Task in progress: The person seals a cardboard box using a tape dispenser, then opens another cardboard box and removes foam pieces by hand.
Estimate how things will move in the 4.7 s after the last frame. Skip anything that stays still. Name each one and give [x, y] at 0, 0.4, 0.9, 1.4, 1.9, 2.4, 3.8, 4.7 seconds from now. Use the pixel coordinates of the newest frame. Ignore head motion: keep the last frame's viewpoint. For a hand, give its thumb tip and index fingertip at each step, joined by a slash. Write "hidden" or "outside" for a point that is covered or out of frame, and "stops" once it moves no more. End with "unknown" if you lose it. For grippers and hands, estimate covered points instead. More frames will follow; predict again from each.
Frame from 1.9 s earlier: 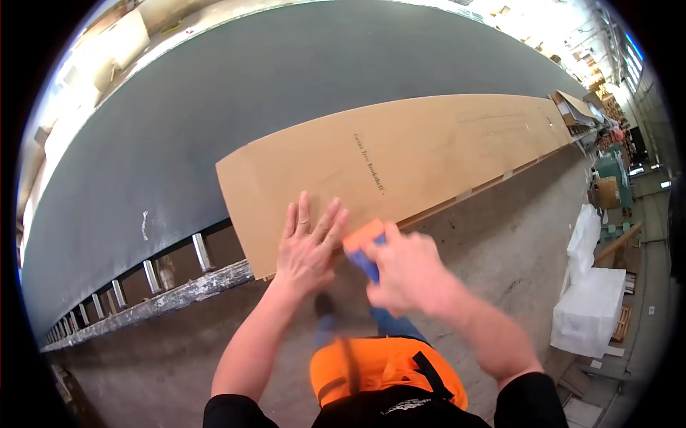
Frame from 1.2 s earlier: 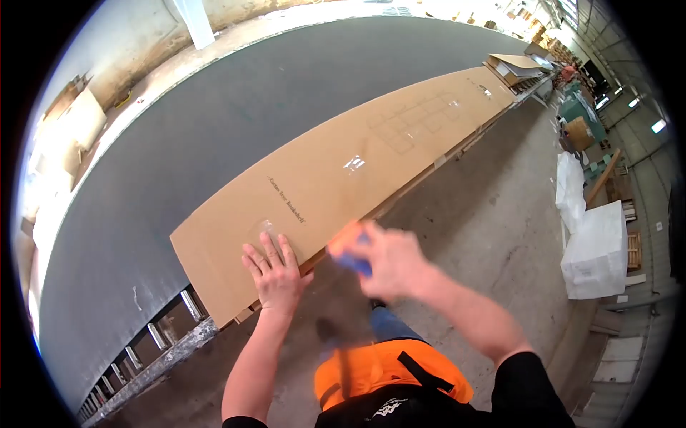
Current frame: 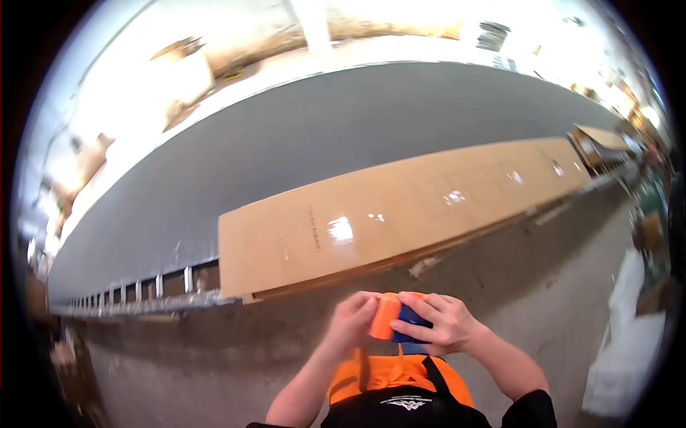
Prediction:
long brown cardboard box: [402, 214] [402, 214] [402, 214] [402, 214] [402, 214] [399, 219] [465, 197] [463, 182]
orange and blue tape dispenser: [401, 318] [388, 297] [424, 272] [425, 282] [427, 278] [435, 273] [557, 218] [531, 237]
left hand: [372, 296]/[384, 298] [256, 304]/[264, 310] [232, 289]/[231, 293] [227, 294]/[219, 295] [215, 310]/[214, 314] [293, 270]/[285, 253] [524, 224]/[516, 183] [561, 202]/[560, 173]
right hand: [415, 334]/[396, 323] [416, 310]/[378, 310] [424, 280]/[390, 277] [405, 282]/[376, 273] [395, 283]/[366, 273] [447, 271]/[443, 266] [593, 196]/[590, 191] [606, 208]/[597, 183]

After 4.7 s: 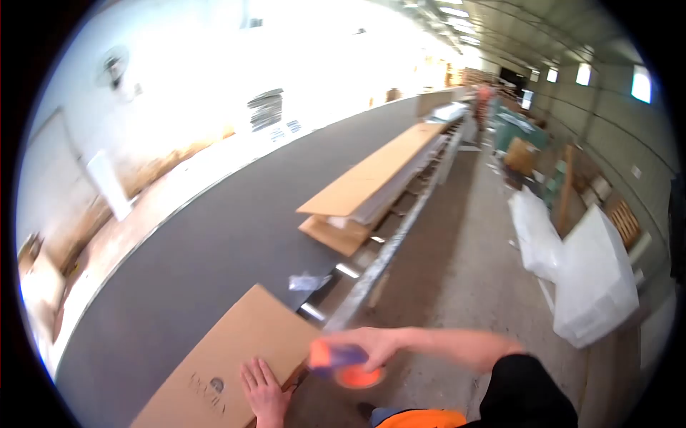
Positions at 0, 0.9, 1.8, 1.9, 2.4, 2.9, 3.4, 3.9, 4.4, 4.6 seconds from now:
long brown cardboard box: [220, 374] hidden [151, 419] [154, 415] outside outside outside outside outside outside
orange and blue tape dispenser: [345, 362] [276, 365] [258, 395] [239, 392] [181, 369] [158, 376] stops
right hand: [363, 370]/[326, 340] outside/[192, 415] outside outside [153, 426]/[155, 411] [224, 415]/[242, 414] outside outside outside outside

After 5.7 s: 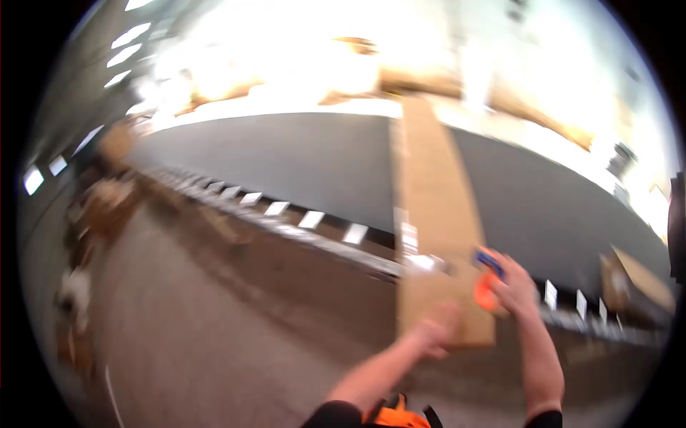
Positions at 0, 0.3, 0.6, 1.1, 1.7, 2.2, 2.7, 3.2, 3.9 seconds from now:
long brown cardboard box: [437, 225] [444, 229] [443, 231] [437, 235] [420, 230] [426, 230] [437, 228] [426, 242] [391, 258]
orange and blue tape dispenser: [490, 281] [465, 297] [442, 373] [424, 374] [415, 377] [408, 380] [418, 339] [331, 339] [312, 256]
left hand: [444, 352]/[455, 310] [441, 346]/[450, 301] [435, 346]/[457, 308] [393, 345]/[416, 310] [380, 342]/[400, 301] [433, 346]/[452, 326] [461, 297]/[467, 272] [436, 336]/[445, 339] [434, 329]/[440, 334]
right hand: [495, 281]/[491, 255] [484, 305]/[484, 285] [452, 384]/[461, 363] [435, 382]/[437, 366] [385, 373]/[393, 366] [428, 394]/[439, 372] [478, 341]/[469, 323] [380, 358]/[403, 344] [305, 294]/[322, 286]

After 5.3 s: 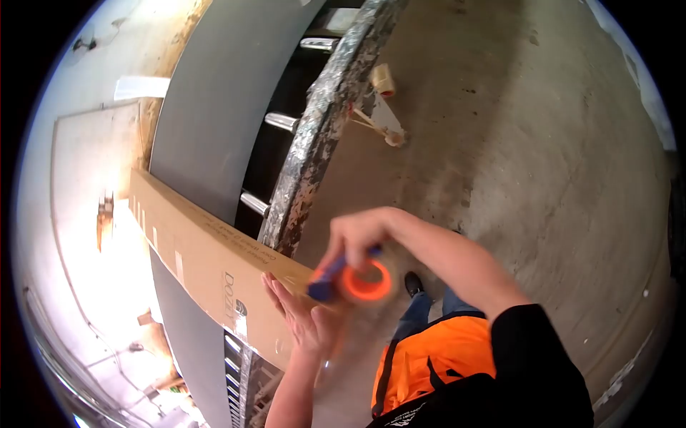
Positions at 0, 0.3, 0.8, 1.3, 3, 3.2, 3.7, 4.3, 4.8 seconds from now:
long brown cardboard box: [220, 273] [206, 276] [200, 317] [213, 310] [181, 321] [176, 323] [168, 310] [169, 288] [185, 324]
orange and blue tape dispenser: [354, 278] [379, 394] [403, 272] [420, 337] [298, 397] [263, 402] [166, 280] [251, 375] [251, 375]
left hand: [322, 305]/[275, 276] [336, 293]/[340, 285] [315, 311]/[288, 284] [316, 316]/[296, 284] [261, 427]/[256, 426] [227, 382]/[219, 382] [179, 321]/[177, 325] [182, 318]/[179, 324] [192, 342]/[188, 340]
right hand: [362, 269]/[323, 273] [390, 393]/[374, 393] [420, 283]/[387, 237] [433, 338]/[403, 319] [315, 410]/[276, 368] [274, 416]/[241, 373] [164, 284]/[158, 258] [159, 187]/[164, 177] [191, 230]/[198, 220]

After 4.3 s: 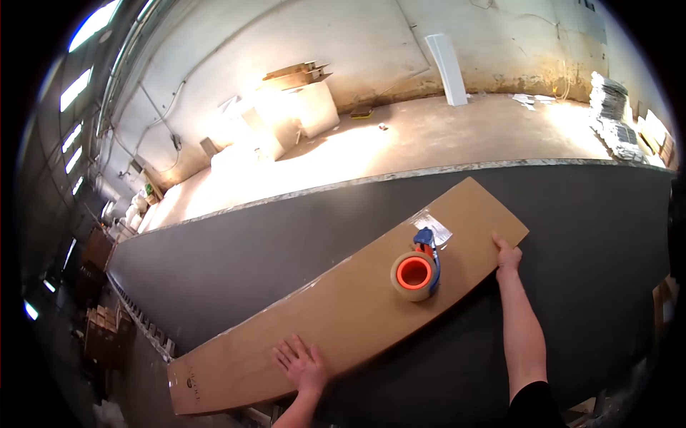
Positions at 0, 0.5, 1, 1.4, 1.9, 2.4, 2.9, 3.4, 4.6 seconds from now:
long brown cardboard box: [354, 310] [317, 370] [295, 416] outside outside outside outside [229, 412] [214, 415]
orange and blue tape dispenser: [417, 269] [417, 269] [417, 269] [417, 269] [417, 269] [417, 269] [417, 269] outside outside
left hand: [314, 347]/[293, 336] [286, 377]/[278, 363] unknown
right hand: [495, 235]/[502, 234] [524, 388]/[525, 378] unknown

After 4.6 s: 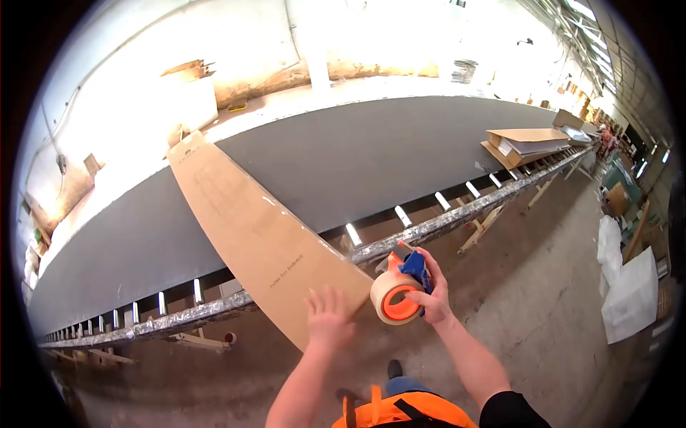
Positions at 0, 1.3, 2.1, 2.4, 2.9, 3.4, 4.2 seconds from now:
long brown cardboard box: [263, 241] [287, 249] [263, 245] [267, 245] [241, 263] [202, 263] [215, 254]
orange and blue tape dispenser: [402, 287] [384, 318] [345, 338] [340, 328] [355, 358] [285, 318] [353, 330]
left hand: [352, 325]/[340, 291] [372, 277]/[365, 279] [340, 299]/[318, 276] [335, 302]/[317, 275] [273, 364]/[247, 326] [266, 357]/[227, 329] [273, 333]/[257, 301]
right hand: [408, 295]/[418, 247] [431, 333]/[421, 315] [375, 347]/[368, 324] [342, 325]/[338, 314] [367, 352]/[349, 348] [248, 343]/[245, 326] [345, 324]/[333, 302]

